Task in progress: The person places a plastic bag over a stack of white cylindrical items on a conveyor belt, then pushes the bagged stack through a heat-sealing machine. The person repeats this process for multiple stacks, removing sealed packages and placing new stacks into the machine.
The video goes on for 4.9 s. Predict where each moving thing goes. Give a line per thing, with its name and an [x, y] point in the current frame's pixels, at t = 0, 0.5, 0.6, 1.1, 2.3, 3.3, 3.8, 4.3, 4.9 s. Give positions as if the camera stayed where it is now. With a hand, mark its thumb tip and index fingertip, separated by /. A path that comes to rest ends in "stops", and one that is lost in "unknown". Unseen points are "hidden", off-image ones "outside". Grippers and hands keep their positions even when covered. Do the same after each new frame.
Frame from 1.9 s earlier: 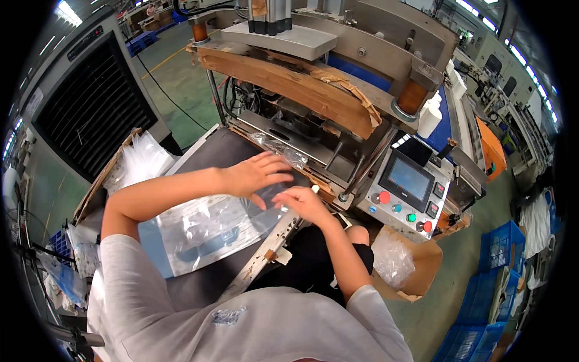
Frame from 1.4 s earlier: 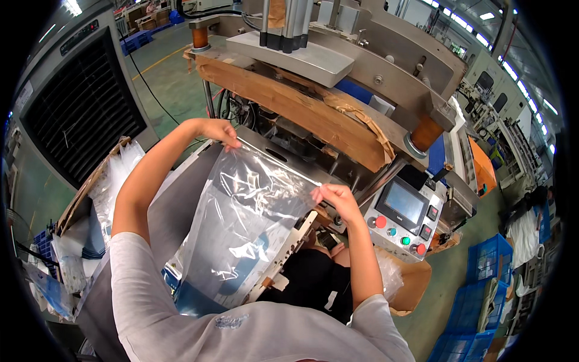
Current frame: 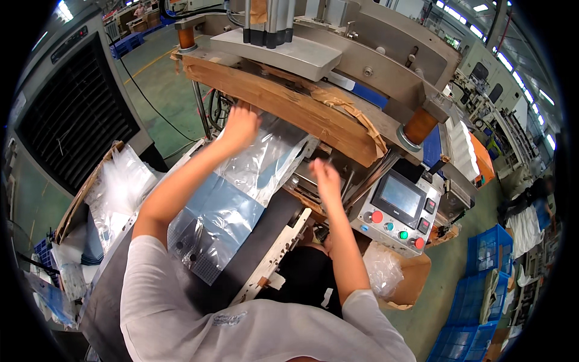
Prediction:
clear and blue printed plastic bag: [235, 195] hidden hidden hidden hidden [219, 210] [203, 235] [206, 230] [214, 220]
stack of white paper rolls: hidden hidden hidden hidden hidden [218, 204] [201, 230] [203, 225] [207, 222]
clear plastic offcut strip: hidden [312, 194] [333, 212] [383, 263] hidden hidden hidden hidden hidden
right hand: [312, 161]/[309, 164] [341, 212]/[329, 209] [367, 232]/[356, 230] [378, 260]/[376, 259] [336, 245]/[341, 242] stops

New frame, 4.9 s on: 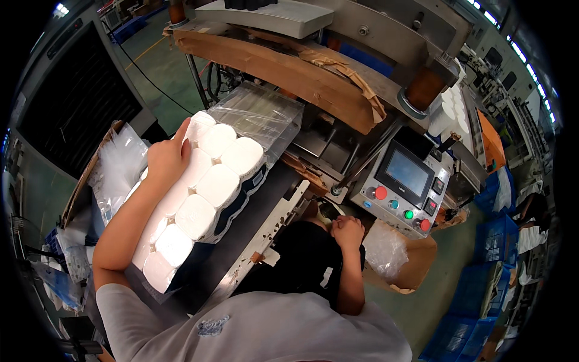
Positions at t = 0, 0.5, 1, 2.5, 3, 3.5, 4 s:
stack of white paper rolls: [201, 195] [212, 178] [207, 184] stops
clear and blue printed plastic bag: hidden hidden [110, 199] [187, 187] [212, 184] [232, 170] [223, 171]
left hand: [186, 143]/[187, 118] [211, 122]/[209, 95] [107, 190]/[107, 190] [227, 156]/[242, 138] [150, 180]/[171, 175] [184, 192]/[200, 165] [174, 124]/[192, 131]
right hand: [335, 223]/[340, 220] [335, 221]/[340, 218] [337, 215]/[342, 211] [299, 198]/[299, 199] [334, 170]/[333, 172] [352, 195]/[353, 189] [340, 174]/[332, 172]

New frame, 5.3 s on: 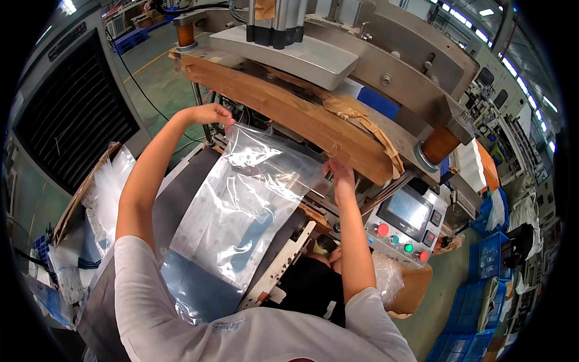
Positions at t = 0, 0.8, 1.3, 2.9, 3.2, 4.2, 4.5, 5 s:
clear and blue printed plastic bag: [235, 222] [244, 202] [236, 203] [240, 213] [224, 225] [191, 267] [199, 257] [206, 250]
stack of white paper rolls: hidden hidden hidden [266, 187] [223, 225] [184, 273] [195, 262] [204, 253]
left hand: [234, 121]/[230, 127] [259, 98]/[259, 89] [266, 101]/[266, 90] [241, 189]/[242, 161] [261, 185]/[268, 158] [207, 210]/[216, 190] [209, 224]/[212, 201] [211, 225]/[213, 202]
right hand: [332, 160]/[328, 165] [331, 148]/[338, 142] [330, 145]/[335, 140] [366, 249]/[365, 246] [348, 244]/[350, 239] [353, 246]/[351, 245] [351, 248]/[350, 247] [350, 250]/[349, 249]

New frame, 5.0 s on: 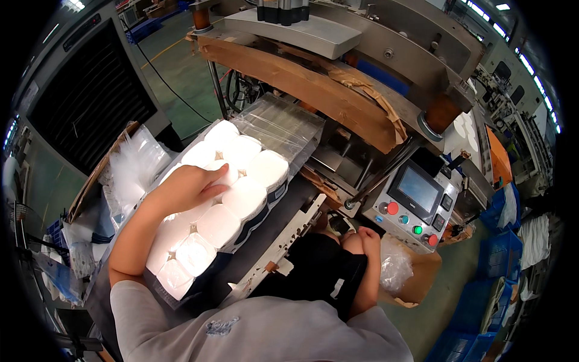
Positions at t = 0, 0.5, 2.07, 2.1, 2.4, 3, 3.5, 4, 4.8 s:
clear and blue printed plastic bag: [215, 206] [206, 202] [212, 224] [212, 224] [212, 224] [212, 224] [212, 224] hidden hidden
stack of white paper rolls: [213, 206] [202, 202] [209, 226] [209, 226] [209, 226] [209, 226] [209, 226] hidden hidden
clear and blue printed plastic bag: hidden hidden [182, 152] [182, 151] [218, 201] [235, 213] [267, 167] [237, 201] [242, 222]
left hand: [223, 190]/[226, 169] [249, 171]/[254, 150] [312, 159]/[312, 147] [317, 164]/[317, 152] [218, 120]/[249, 120] [184, 235]/[194, 209] [240, 169]/[255, 147] [150, 147]/[168, 152] [252, 140]/[238, 142]
right hand: [361, 229]/[360, 228] [367, 225]/[366, 225] [298, 201]/[324, 174] [307, 197]/[329, 176] [320, 209]/[320, 208] [344, 195]/[344, 186] [382, 208]/[368, 209] [342, 193]/[334, 196] [324, 176]/[320, 189]

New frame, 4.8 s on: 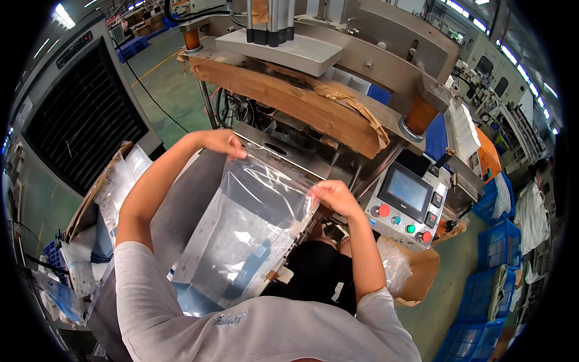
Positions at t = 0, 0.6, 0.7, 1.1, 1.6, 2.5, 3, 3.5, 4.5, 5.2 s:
clear and blue printed plastic bag: [240, 235] [260, 190] [254, 192] [253, 195] [250, 193] [245, 190] [243, 189] [237, 195] [210, 228] [215, 219]
stack of white paper rolls: hidden hidden hidden hidden hidden hidden [271, 137] [238, 186] [208, 225] [213, 219]
left hand: [244, 156]/[231, 159] [266, 88]/[267, 85] [261, 85]/[262, 81] [270, 95]/[271, 88] [272, 129]/[271, 111] unknown
right hand: [315, 186]/[312, 198] [334, 120]/[335, 119] [335, 124]/[337, 121] [322, 128]/[328, 119] [325, 161]/[318, 165] [399, 252]/[393, 254] [368, 236]/[371, 234] [357, 234]/[362, 229] [351, 245]/[358, 236] [349, 246]/[355, 238]

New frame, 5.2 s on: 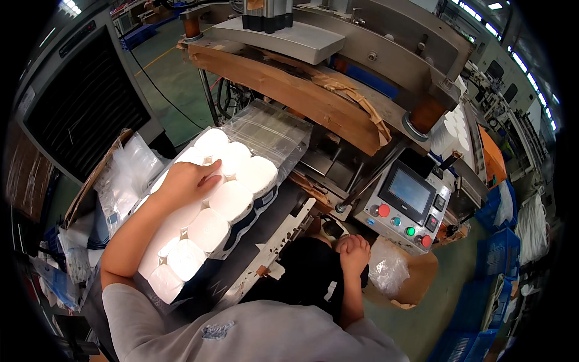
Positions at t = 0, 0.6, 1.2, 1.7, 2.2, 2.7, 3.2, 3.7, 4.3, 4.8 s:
clear and blue printed plastic bag: [206, 210] [213, 199] [205, 215] [205, 215] [205, 215] [205, 215] [205, 215] [205, 215] hidden hidden
stack of white paper rolls: [204, 210] [214, 196] [205, 211] [205, 211] [205, 211] [205, 211] [205, 211] [205, 211] hidden hidden
clear and blue printed plastic bag: hidden hidden [117, 199] [108, 193] [198, 169] [242, 194] [259, 199] [256, 180] [202, 238] [215, 239]
left hand: [215, 181]/[218, 166] [245, 158]/[244, 146] [124, 204]/[122, 208] [114, 160]/[116, 164] [288, 159]/[290, 144] [211, 202]/[223, 173] [232, 204]/[249, 178] unknown
right hand: [346, 245]/[353, 236] [350, 243]/[355, 234] [351, 239]/[356, 231] [350, 240]/[356, 232] [302, 219]/[327, 191] [337, 224]/[343, 233] [355, 237]/[362, 248] [336, 232]/[339, 224] [282, 206]/[277, 192] [298, 205]/[295, 206]

